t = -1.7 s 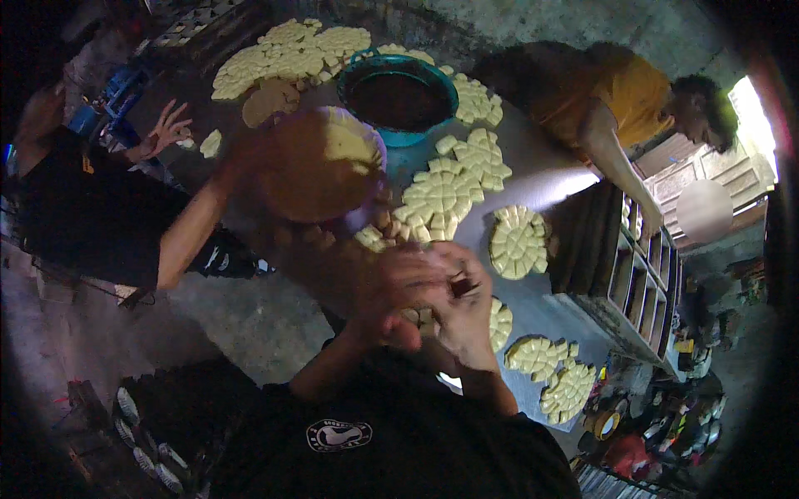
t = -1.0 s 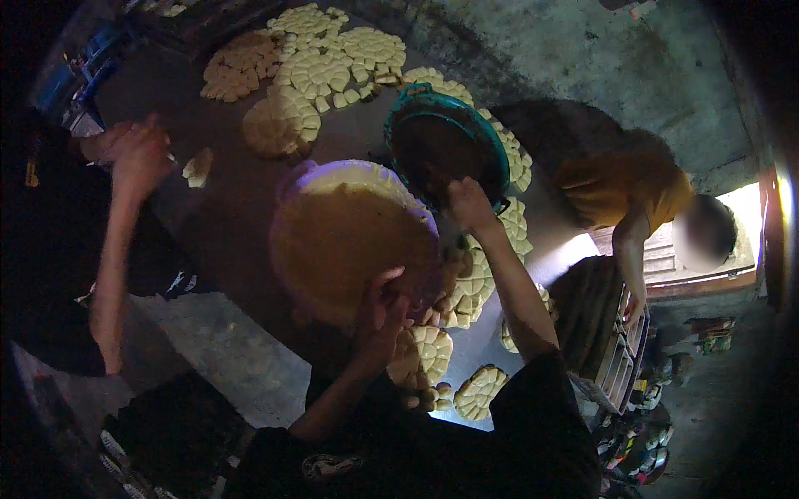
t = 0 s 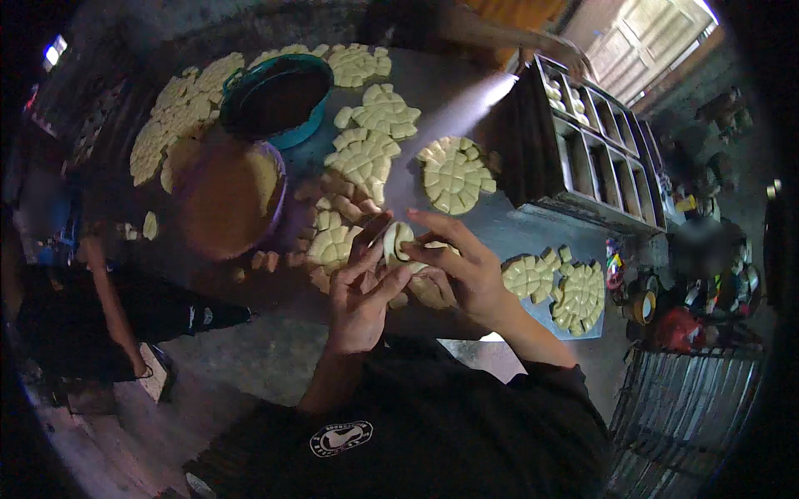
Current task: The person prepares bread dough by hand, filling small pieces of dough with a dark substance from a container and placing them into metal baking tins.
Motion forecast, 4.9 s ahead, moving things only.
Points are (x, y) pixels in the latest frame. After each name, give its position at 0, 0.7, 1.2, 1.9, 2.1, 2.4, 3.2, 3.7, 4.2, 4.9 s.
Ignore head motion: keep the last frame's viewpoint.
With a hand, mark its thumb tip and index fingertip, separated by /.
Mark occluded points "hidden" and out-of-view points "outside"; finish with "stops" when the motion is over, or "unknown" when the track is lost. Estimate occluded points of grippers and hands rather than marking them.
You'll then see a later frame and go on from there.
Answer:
dough piece with dark filling: (399, 245) (473, 357) (410, 361) (389, 311) hidden hidden hidden hidden hidden hidden
bunch of filled dough balls: (378, 299) (378, 299) (378, 299) (378, 299) (377, 309) (374, 307) (572, 129) (565, 154) (566, 158) (571, 162)
left hand: (406, 271)/(395, 230) (475, 356)/(472, 337) (398, 366)/(409, 357) (366, 333)/(348, 304) (374, 333)/(359, 302) (367, 326)/(358, 300) (500, 195)/(500, 170) (586, 188)/(583, 175) (587, 200)/(576, 186) (515, 319)/(523, 304)
right hand: (419, 271)/(415, 244) (484, 358)/(490, 352) (410, 379)/(402, 349) (382, 317)/(388, 301) (393, 321)/(379, 306) (391, 316)/(369, 315) (577, 131)/(567, 137) (559, 154)/(549, 145) (564, 174)/(554, 164) (592, 265)/(591, 255)

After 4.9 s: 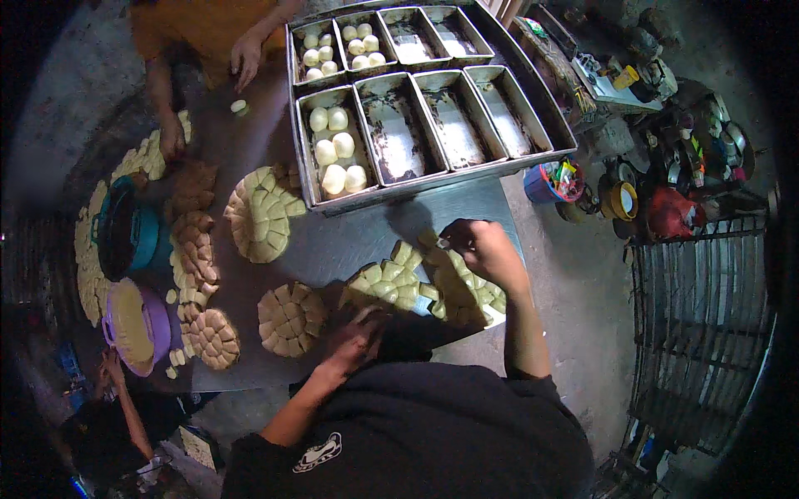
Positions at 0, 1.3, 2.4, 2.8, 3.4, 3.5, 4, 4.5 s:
dough piece with yellow filling: hidden (158, 405) (180, 396) (227, 405) (232, 439) (224, 437) (188, 405) (230, 372)
left hand: (380, 340)/(385, 320) (167, 408)/(162, 378) (178, 402)/(188, 380) (244, 416)/(228, 387) (228, 418)/(228, 410) (224, 420)/(221, 412) (187, 406)/(198, 393) (219, 368)/(227, 355)
right hand: (456, 247)/(449, 235) (151, 404)/(143, 379) (176, 393)/(161, 363) (252, 414)/(226, 410) (242, 445)/(232, 446) (227, 438)/(217, 439) (203, 419)/(176, 395) (238, 377)/(237, 363)

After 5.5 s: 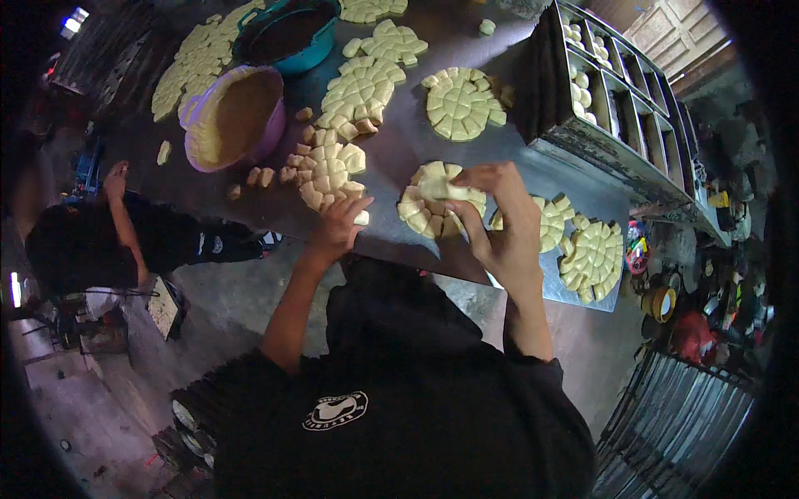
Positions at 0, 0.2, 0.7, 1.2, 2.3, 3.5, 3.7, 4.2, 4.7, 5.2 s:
dough piece with yellow filling: (444, 185) (466, 249) (346, 201) (195, 207) (247, 174) (391, 282) (376, 260) (372, 214) (359, 221) (359, 219)
left hand: (361, 227)/(368, 201) (357, 230)/(364, 207) (342, 200)/(336, 184) (207, 216)/(214, 188) (239, 182)/(266, 163) (382, 259)/(397, 249) (372, 257)/(393, 256) (319, 226)/(325, 217) (311, 224)/(317, 216) (340, 223)/(342, 205)
right hand: (457, 198)/(465, 185) (474, 246)/(480, 228) (354, 213)/(354, 187) (223, 204)/(227, 165) (271, 184)/(268, 157) (397, 315)/(388, 261) (381, 289)/(376, 242) (377, 226)/(379, 213) (361, 241)/(379, 209) (353, 198)/(364, 184)

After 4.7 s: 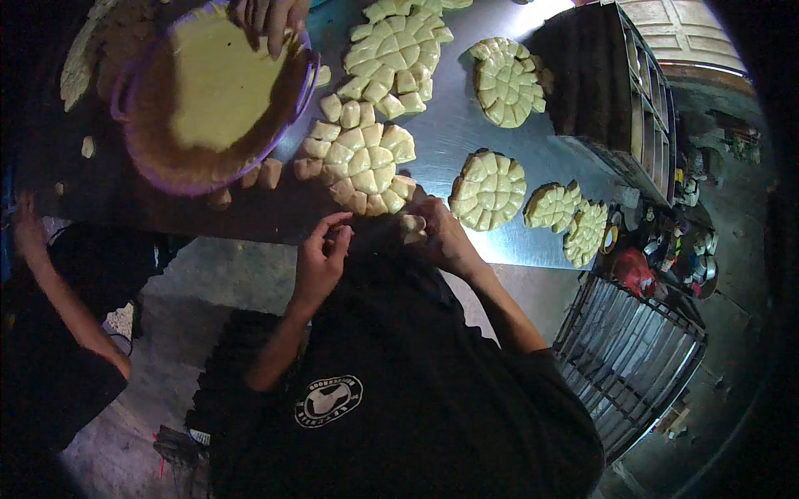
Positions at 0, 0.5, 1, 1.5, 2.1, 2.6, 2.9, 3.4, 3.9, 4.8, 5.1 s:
dough piece with yellow filling: hidden (413, 191) (558, 295) (417, 253) (197, 186) (217, 214) (307, 250) (511, 328) (559, 374) (440, 244) (433, 232)
left hand: (349, 231)/(348, 216) (385, 224)/(387, 204) (525, 269)/(535, 249) (536, 377)/(566, 336) (295, 217)/(284, 194) (224, 225)/(238, 200) (268, 237)/(296, 197) (486, 300)/(494, 266) (543, 352)/(548, 340) (410, 250)/(403, 241) (380, 248)/(379, 232)
right hand: (406, 240)/(424, 203) (401, 195)/(414, 178) (550, 308)/(568, 267) (529, 306)/(540, 241) (221, 185)/(205, 167) (228, 192)/(205, 161) (350, 247)/(333, 205) (503, 335)/(512, 324) (558, 355)/(562, 356) (442, 250)/(449, 236) (444, 236)/(440, 220)

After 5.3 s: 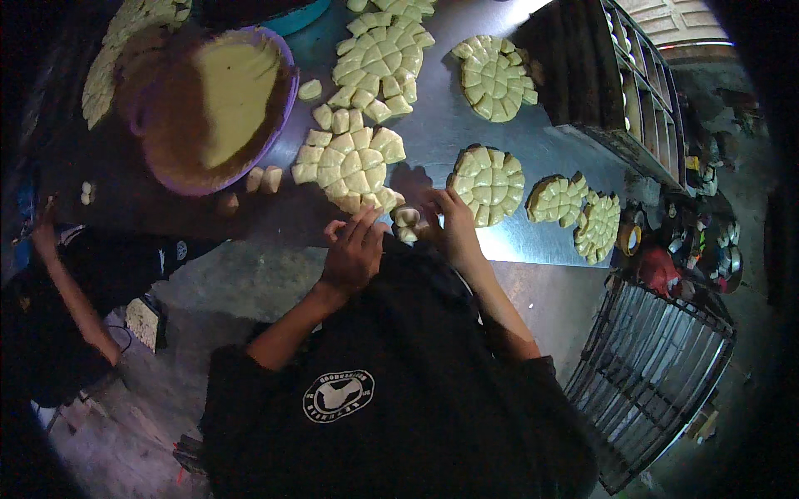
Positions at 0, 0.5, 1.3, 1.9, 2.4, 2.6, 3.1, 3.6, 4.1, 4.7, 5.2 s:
dough piece with dark filling: hidden (479, 227) (521, 201) (252, 70) outside (275, 69) (480, 160) (553, 298) (528, 301) (430, 232) (408, 215)
left hand: (379, 239)/(385, 227) (392, 225)/(384, 208) (496, 215)/(486, 174) (264, 94)/(214, 89) (261, 101)/(262, 83) (257, 107)/(278, 88) (477, 188)/(468, 142) (521, 261)/(530, 249) (501, 275)/(504, 255) (417, 234)/(421, 224) (358, 242)/(365, 210)
right hand: (425, 211)/(423, 195) (457, 241)/(469, 217) (512, 203)/(514, 180) (257, 59)/(246, 38) outside/(275, 1) (277, 41)/(268, 38) (495, 190)/(500, 167) (561, 310)/(566, 306) (536, 322)/(548, 285) (439, 249)/(447, 230) (415, 228)/(398, 211)

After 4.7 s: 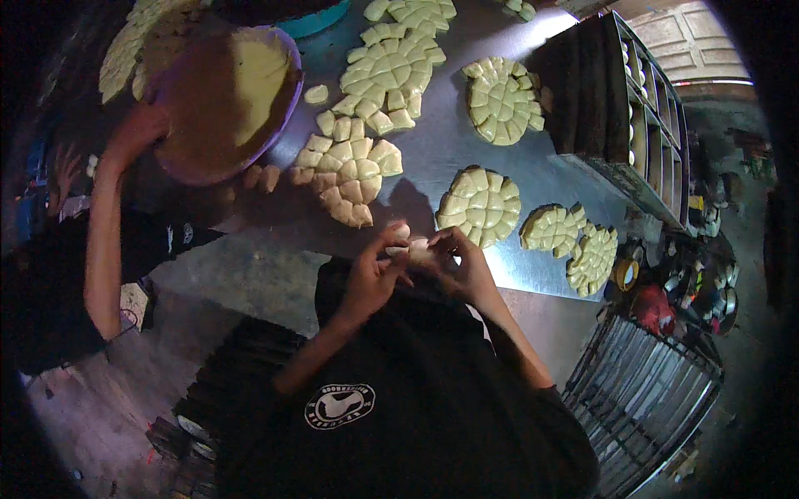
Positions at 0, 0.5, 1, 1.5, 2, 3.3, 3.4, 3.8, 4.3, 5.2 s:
dough piece with dark filling: (418, 248) (398, 229) hidden hidden hidden (419, 233) stops
dough piece with dark filling: hidden hidden (351, 211) (518, 261) (363, 228) (384, 121) (432, 127) (539, 266) (543, 349) (439, 270)
left hand: (404, 249)/(409, 239) (346, 250)/(355, 220) (337, 227)/(336, 192) (515, 260)/(520, 252) (391, 289)/(388, 192) (333, 114)/(359, 103) (390, 134)/(406, 111) (535, 255)/(546, 237) (539, 348)/(544, 324) (404, 267)/(407, 255)
right hand: (425, 266)/(436, 248) (404, 242)/(390, 224) (374, 228)/(362, 222) (518, 271)/(522, 247) (379, 208)/(389, 106) (414, 126)/(405, 98) (453, 160)/(451, 118) (542, 295)/(553, 278) (555, 345)/(564, 344) (436, 278)/(451, 267)

